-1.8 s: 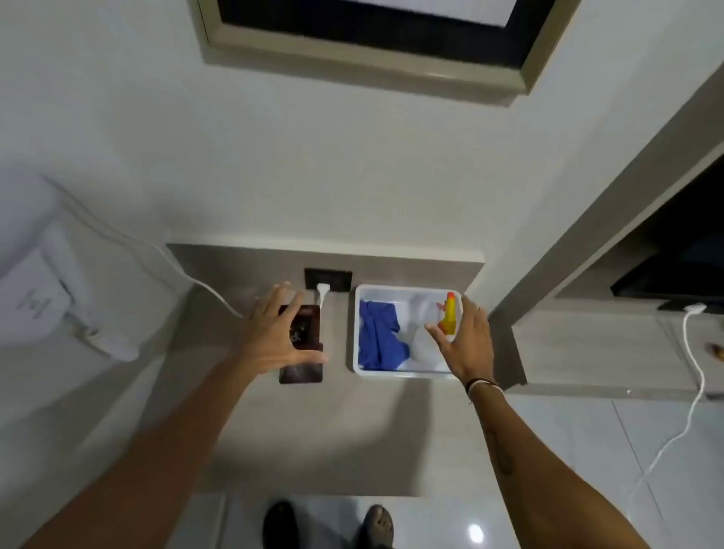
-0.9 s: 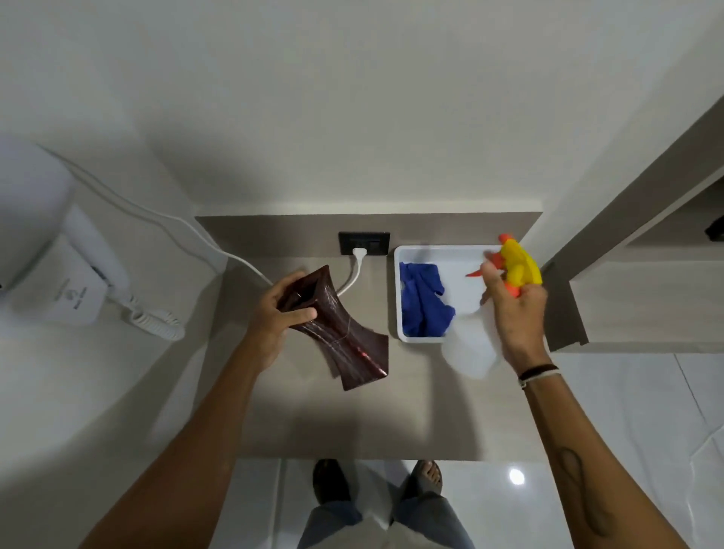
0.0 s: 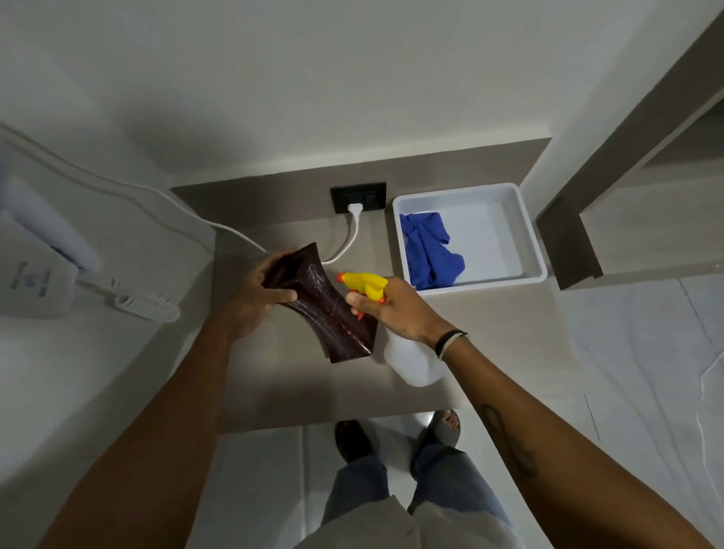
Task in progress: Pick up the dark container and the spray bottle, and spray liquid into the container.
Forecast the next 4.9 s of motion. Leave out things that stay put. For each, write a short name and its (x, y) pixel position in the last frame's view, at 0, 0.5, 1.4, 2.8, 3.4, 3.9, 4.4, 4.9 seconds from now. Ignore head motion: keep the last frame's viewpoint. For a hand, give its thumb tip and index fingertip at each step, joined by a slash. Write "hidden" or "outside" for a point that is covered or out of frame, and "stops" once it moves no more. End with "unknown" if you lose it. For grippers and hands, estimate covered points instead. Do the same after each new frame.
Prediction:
spray bottle with yellow nozzle: (396, 324) (408, 325) (394, 336) (392, 344) (395, 347) (403, 346) (388, 347) (430, 346)
left hand: (297, 298)/(297, 259) (302, 300)/(300, 252) (312, 286)/(300, 248) (306, 279)/(284, 278) (281, 339)/(284, 260) (285, 329)/(291, 264) (302, 288)/(286, 278) (307, 288)/(290, 275)
right hand: (348, 296)/(341, 278) (357, 303)/(349, 285) (345, 308)/(340, 287) (343, 320)/(343, 299) (349, 321)/(345, 299) (362, 328)/(370, 317) (341, 328)/(345, 307) (388, 330)/(406, 330)

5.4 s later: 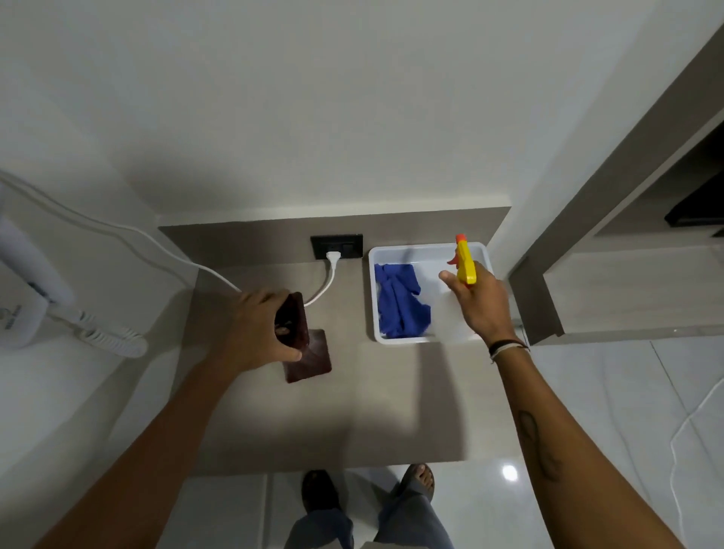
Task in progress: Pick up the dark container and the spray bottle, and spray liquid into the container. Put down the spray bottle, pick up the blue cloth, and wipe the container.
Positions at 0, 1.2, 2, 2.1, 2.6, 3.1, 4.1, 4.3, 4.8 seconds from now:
dark red hourglass-shaped container: (302, 337) (313, 337) (298, 343) (292, 345) (289, 353) (272, 356) (278, 350) stops
blue cloth: (400, 302) (390, 295) (385, 303) (350, 327) (268, 341) (279, 345) (335, 361) (337, 353) (320, 336)
left hand: (303, 357)/(287, 298) (316, 365)/(301, 302) (285, 370)/(280, 305) (277, 376)/(272, 310) (257, 387)/(254, 328) (252, 391)/(243, 329) (254, 353)/(233, 308) (256, 394)/(238, 317) (258, 383)/(246, 328)
right hand: (444, 269)/(453, 265) (385, 302)/(392, 268) (400, 316)/(404, 282) (361, 342)/(364, 302) (276, 380)/(272, 331) (290, 389)/(280, 341) (346, 370)/(339, 338) (349, 362)/(348, 330) (309, 356)/(320, 326)

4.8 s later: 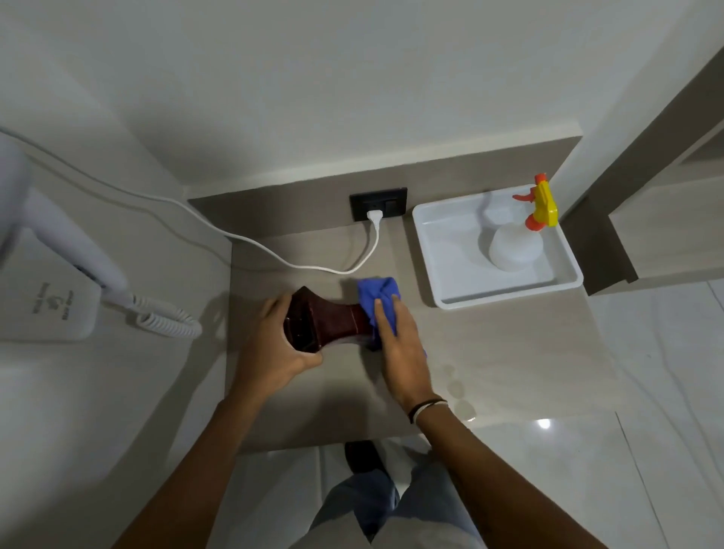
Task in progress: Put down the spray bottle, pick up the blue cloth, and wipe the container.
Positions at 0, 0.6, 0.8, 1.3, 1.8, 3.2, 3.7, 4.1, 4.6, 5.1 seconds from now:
dark red hourglass-shaped container: (336, 320) (346, 322) (333, 324) (343, 317) (340, 320) (341, 322) (339, 323) (347, 321) (358, 322) (336, 327)
blue cloth: (378, 302) (295, 314) (375, 301) (404, 312) (397, 311) (380, 301) (395, 334) (332, 301) (329, 302) (370, 301)
left hand: (321, 357)/(299, 300) (315, 366)/(297, 326) (321, 364)/(297, 307) (329, 351)/(310, 305) (328, 371)/(302, 284) (328, 361)/(307, 295) (328, 362)/(296, 276) (317, 361)/(302, 304) (328, 363)/(306, 305) (325, 368)/(300, 307)
right hand: (371, 325)/(379, 291) (322, 365)/(302, 311) (380, 318)/(381, 286) (420, 337)/(421, 296) (415, 318)/(405, 292) (369, 313)/(371, 287) (410, 338)/(400, 315) (346, 348)/(342, 295) (341, 353)/(332, 301) (374, 336)/(368, 297)

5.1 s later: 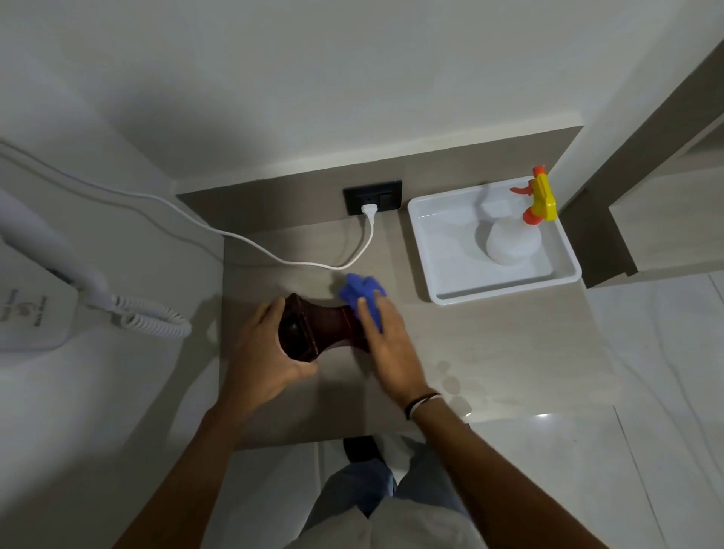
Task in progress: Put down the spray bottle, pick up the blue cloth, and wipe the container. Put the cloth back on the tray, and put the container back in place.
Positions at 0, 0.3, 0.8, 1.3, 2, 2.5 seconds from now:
dark red hourglass-shaped container: (328, 326) (325, 322) (344, 318) (340, 289) (362, 289) (360, 287)
blue cloth: (363, 299) (367, 289) (317, 306) (434, 265) (456, 223) (441, 231)
left hand: (317, 368)/(291, 306) (311, 320)/(293, 325) (306, 313)/(288, 333) (346, 289)/(308, 282) (361, 324)/(343, 254) (390, 317)/(342, 252)
right hand: (367, 334)/(362, 295) (378, 328)/(374, 282) (336, 358)/(326, 312) (456, 293)/(451, 244) (462, 222)/(458, 210) (430, 267)/(432, 226)

